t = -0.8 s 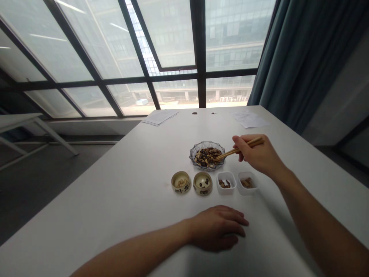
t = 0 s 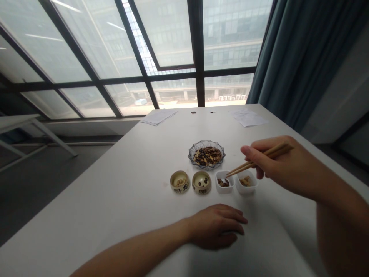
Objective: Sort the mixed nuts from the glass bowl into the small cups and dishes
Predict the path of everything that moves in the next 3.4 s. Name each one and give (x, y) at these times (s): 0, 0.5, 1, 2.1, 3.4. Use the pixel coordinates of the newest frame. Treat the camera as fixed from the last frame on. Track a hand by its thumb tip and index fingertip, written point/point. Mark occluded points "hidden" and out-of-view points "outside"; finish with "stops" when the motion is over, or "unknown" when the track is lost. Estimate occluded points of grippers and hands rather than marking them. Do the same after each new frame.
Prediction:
pair of wooden chopsticks: (258, 161) (251, 148) (228, 152) (252, 151) (243, 149)
right hand: (240, 148)/(262, 170) (239, 134)/(243, 152) (220, 141)/(224, 157) (236, 140)/(242, 157) (232, 136)/(233, 151)

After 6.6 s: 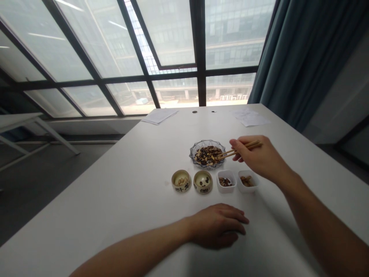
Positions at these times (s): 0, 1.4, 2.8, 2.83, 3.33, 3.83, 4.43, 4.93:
pair of wooden chopsticks: (239, 150) (245, 149) (238, 149) (238, 149) (232, 153) (241, 157) (260, 164) (257, 161)
right hand: (228, 141)/(233, 154) (235, 136)/(238, 152) (230, 138)/(234, 150) (229, 139)/(234, 151) (223, 144)/(233, 158) unknown

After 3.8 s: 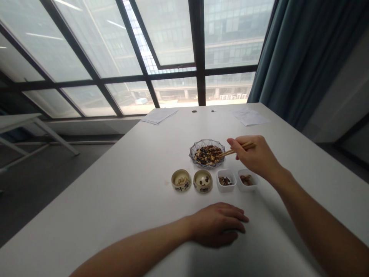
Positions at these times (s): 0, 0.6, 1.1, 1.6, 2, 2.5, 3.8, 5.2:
pair of wooden chopsticks: (241, 156) (259, 163) (256, 160) (233, 152) (227, 153) (227, 154) (236, 165) (229, 151)

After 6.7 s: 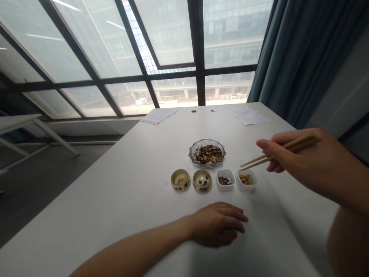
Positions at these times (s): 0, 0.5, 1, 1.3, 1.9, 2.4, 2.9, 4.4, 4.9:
pair of wooden chopsticks: (278, 153) (240, 148) (233, 150) (230, 152) (228, 154) (247, 152) (254, 163) (233, 148) (254, 145)
right hand: (255, 143)/(268, 161) (228, 139)/(236, 156) (222, 141)/(231, 154) (220, 145)/(228, 156) (218, 147)/(231, 158) (234, 141)/(250, 160) (233, 156)/(258, 174) (225, 142)/(234, 155) (241, 132)/(245, 149)

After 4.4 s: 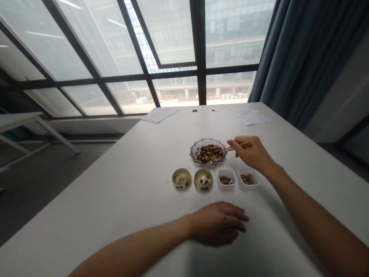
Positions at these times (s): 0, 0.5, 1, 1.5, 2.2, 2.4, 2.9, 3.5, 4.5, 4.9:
pair of wooden chopsticks: (235, 148) (257, 144) (261, 159) (252, 142) (236, 148) (236, 148) (241, 144) (262, 166) (236, 146) (235, 147)
right hand: (227, 141)/(236, 154) (244, 132)/(248, 148) (242, 149)/(258, 168) (239, 133)/(244, 147) (228, 141)/(235, 152) (228, 140)/(235, 152) (234, 134)/(238, 149) (238, 158)/(264, 179) (228, 138)/(234, 151) (228, 138)/(234, 151)

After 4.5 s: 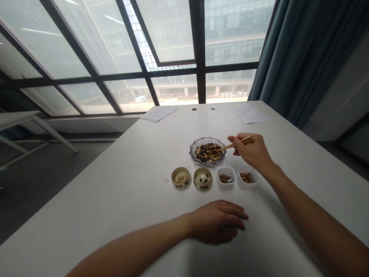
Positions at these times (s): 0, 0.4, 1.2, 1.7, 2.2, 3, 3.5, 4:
pair of wooden chopsticks: (235, 145) (234, 145) (250, 140) (260, 153) (261, 152) (237, 147) (228, 150) (232, 147)
right hand: (228, 136)/(233, 149) (228, 136)/(234, 150) (241, 126)/(242, 142) (244, 140)/(258, 160) (243, 140)/(257, 159) (229, 136)/(236, 151) (221, 142)/(229, 155) (225, 138)/(231, 153)

